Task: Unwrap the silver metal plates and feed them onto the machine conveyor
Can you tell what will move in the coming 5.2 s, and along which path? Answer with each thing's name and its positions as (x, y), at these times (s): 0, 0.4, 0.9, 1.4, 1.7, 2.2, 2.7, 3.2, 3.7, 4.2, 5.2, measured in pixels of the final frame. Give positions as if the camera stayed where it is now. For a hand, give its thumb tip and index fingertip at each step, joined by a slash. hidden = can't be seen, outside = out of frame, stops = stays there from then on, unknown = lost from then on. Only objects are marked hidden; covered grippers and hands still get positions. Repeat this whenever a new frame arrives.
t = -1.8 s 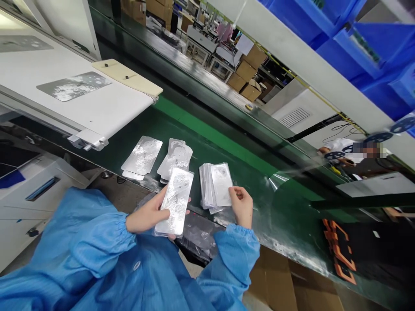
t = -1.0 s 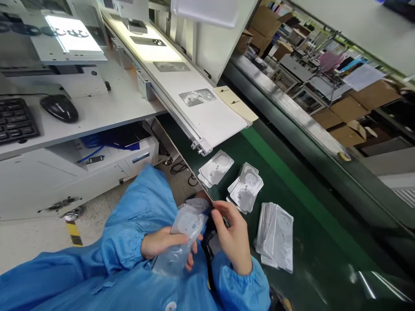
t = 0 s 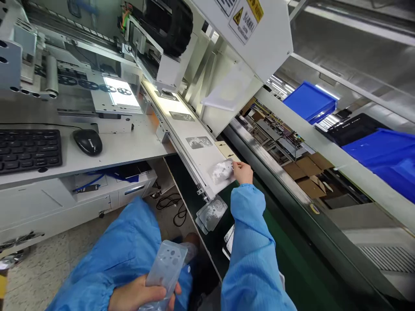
silver metal plate: (166, 270) (167, 268) (167, 271) (171, 285) (193, 256) (212, 211) stops
silver metal plate: (222, 170) (218, 166) (219, 166) (215, 162) stops
silver metal plate: hidden hidden hidden hidden hidden hidden (271, 299) (269, 297) (241, 305) (200, 279) (180, 280)
silver metal plate: hidden hidden hidden hidden hidden hidden hidden hidden (292, 305) (277, 302) (185, 295)
clear plastic sleeves: (160, 289) (163, 282) (166, 289) (170, 301) (175, 305) (180, 293) outside outside outside outside hidden
clear plastic sleeves: hidden hidden hidden hidden hidden hidden hidden (272, 307) outside (209, 301) outside
left hand: (167, 291)/(179, 292) (169, 288)/(180, 288) (170, 291)/(180, 289) (179, 299)/(189, 303) (180, 309)/outside (183, 302)/(186, 301) outside/(192, 306) outside (238, 299)/(238, 287) (222, 272)/(224, 259) (191, 308)/outside
right hand: (234, 162)/(234, 163) (211, 171)/(214, 166) (212, 169)/(214, 166) (185, 254)/(185, 259) (213, 225)/(213, 230) (226, 203)/(225, 201) outside outside outside (287, 305)/outside (200, 270)/(199, 265)

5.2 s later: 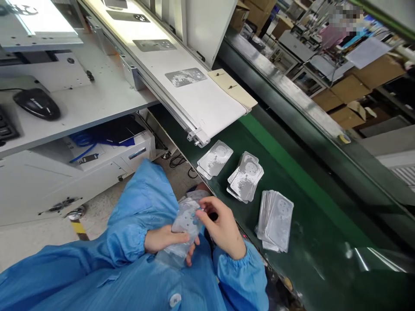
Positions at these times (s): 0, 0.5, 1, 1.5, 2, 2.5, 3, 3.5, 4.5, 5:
silver metal plate: (185, 217) (175, 218) (172, 209) (170, 209) (171, 208) (219, 157) (215, 157) stops
silver metal plate: (184, 229) (219, 132) (213, 103) (211, 100) (204, 92) stops
silver metal plate: hidden hidden hidden hidden hidden hidden (278, 220) (278, 220) (197, 214) (198, 214)
silver metal plate: hidden hidden hidden hidden hidden hidden hidden hidden (285, 222) (310, 237)
clear plastic sleeves: (176, 248) (157, 240) (155, 222) (154, 223) (156, 223) (167, 232) (196, 249) (254, 263) stops
clear plastic sleeves: hidden hidden hidden hidden hidden hidden hidden (283, 228) (198, 228) (198, 227)
left hand: (193, 236)/(200, 243) (176, 231)/(187, 231) (168, 220)/(181, 220) (168, 215)/(182, 218) (174, 214)/(186, 218) (183, 227)/(190, 229) (208, 244)/(213, 220) (219, 265)/(217, 258) (229, 210)/(228, 194) (227, 202)/(232, 198)
right hand: (199, 208)/(200, 205) (240, 112)/(238, 118) (217, 101)/(224, 96) (206, 112)/(210, 108) (178, 180)/(179, 176) (230, 145)/(230, 147) (205, 238)/(201, 230) (294, 260)/(286, 264) (298, 227)/(296, 233) (317, 242)/(305, 243)

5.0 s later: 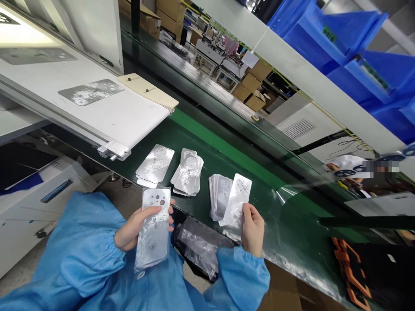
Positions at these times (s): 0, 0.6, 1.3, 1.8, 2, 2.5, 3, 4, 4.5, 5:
silver metal plate: (154, 226) (139, 232) (119, 239) (115, 231) (114, 231) (113, 233) (155, 164) stops
silver metal plate: (237, 201) (104, 258) (132, 113) (103, 104) (109, 106) (56, 84) stops
silver metal plate: hidden hidden hidden hidden hidden hidden hidden (224, 197) (235, 198) (143, 241)
clear plastic sleeves: (152, 242) (123, 279) (104, 260) (101, 248) (97, 250) (90, 263) (109, 264) (206, 246) (206, 246) hidden
clear plastic sleeves: hidden hidden hidden hidden hidden hidden hidden hidden (235, 202) (149, 259)
left hand: (164, 205)/(172, 198) (129, 246)/(144, 251) (81, 273)/(117, 255) (86, 260)/(112, 249) (86, 257)/(113, 248) (86, 253)/(118, 242) (114, 262)/(134, 253) (166, 252)/(168, 242) (160, 244)/(165, 240) (166, 231)/(163, 214)
right hand: (242, 203)/(238, 207) (147, 216)/(149, 214) (146, 88)/(156, 96) (109, 111)/(120, 106) (113, 115)/(121, 110) (78, 194)/(86, 195) (160, 147)/(163, 149) (231, 233)/(229, 242) (241, 199)/(241, 202) (196, 231)/(192, 231)

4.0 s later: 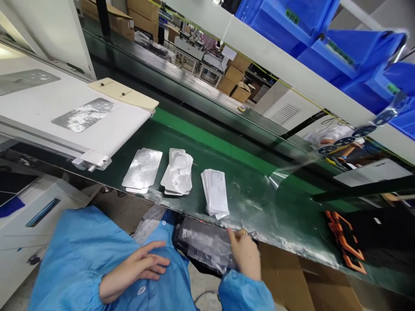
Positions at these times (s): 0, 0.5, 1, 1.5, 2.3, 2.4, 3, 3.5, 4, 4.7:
silver metal plate: (217, 190) (228, 189) (138, 247) (136, 269) hidden hidden hidden (105, 243) (107, 245) (144, 167)
silver metal plate: hidden hidden (222, 195) (218, 190) (127, 242) (115, 265) (83, 233) (112, 118) (90, 115) (75, 108)
clear plastic sleeves: hidden (227, 193) (142, 264) (137, 287) (130, 255) (120, 279) (97, 290) (92, 267) (93, 268) (113, 273)
left hand: (163, 253)/(166, 244) (155, 248)/(161, 242) (160, 234)/(157, 217) (157, 250)/(155, 235) (139, 220)/(150, 214) (134, 228)/(146, 224) (102, 279)/(126, 264) (93, 264)/(116, 252) (96, 262)/(117, 252) (118, 269)/(137, 257)
right hand: (228, 223)/(227, 233) (232, 189)/(234, 192) (190, 228)/(187, 228) (220, 191)/(224, 197) (150, 239)/(148, 242) (148, 238)/(147, 239) (88, 180)/(96, 185) (114, 97)/(120, 98) (80, 120)/(88, 112) (148, 149)/(150, 152)

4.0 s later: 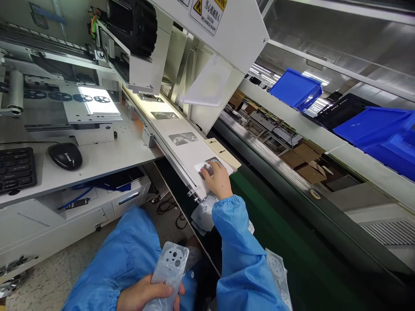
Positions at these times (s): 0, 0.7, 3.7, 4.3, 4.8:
silver metal plate: (168, 272) (208, 213) stops
silver metal plate: (208, 167) (182, 135) stops
silver metal plate: hidden hidden outside (295, 307) (213, 288)
clear plastic sleeves: (163, 291) outside outside outside hidden
clear plastic sleeves: hidden hidden hidden outside (208, 307)
left hand: (173, 288)/(183, 292) outside outside outside (221, 277)/(228, 276)
right hand: (204, 169)/(207, 164) (223, 202)/(222, 204) outside outside (219, 308)/outside

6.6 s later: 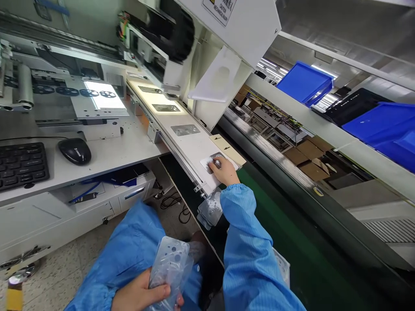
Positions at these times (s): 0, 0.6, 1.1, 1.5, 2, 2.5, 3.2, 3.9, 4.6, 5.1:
silver metal plate: (169, 268) (194, 291) (242, 234) (217, 210) (213, 207) stops
silver metal plate: hidden hidden hidden hidden (270, 281) (270, 281) (298, 304) (188, 309) hidden hidden
silver metal plate: hidden hidden hidden hidden hidden hidden hidden (278, 287) (211, 273) (189, 307)
clear plastic sleeves: (165, 287) (193, 306) outside (191, 310) outside outside outside outside hidden hidden
clear plastic sleeves: hidden hidden hidden hidden hidden hidden outside outside (206, 288) outside
left hand: (170, 291)/(177, 293) outside outside outside unknown
right hand: (210, 162)/(212, 160) (225, 265)/(219, 273) (260, 220)/(257, 225) (233, 199)/(230, 200) outside outside outside (288, 292)/(285, 301) (224, 292)/(221, 295) (200, 270)/(202, 279)

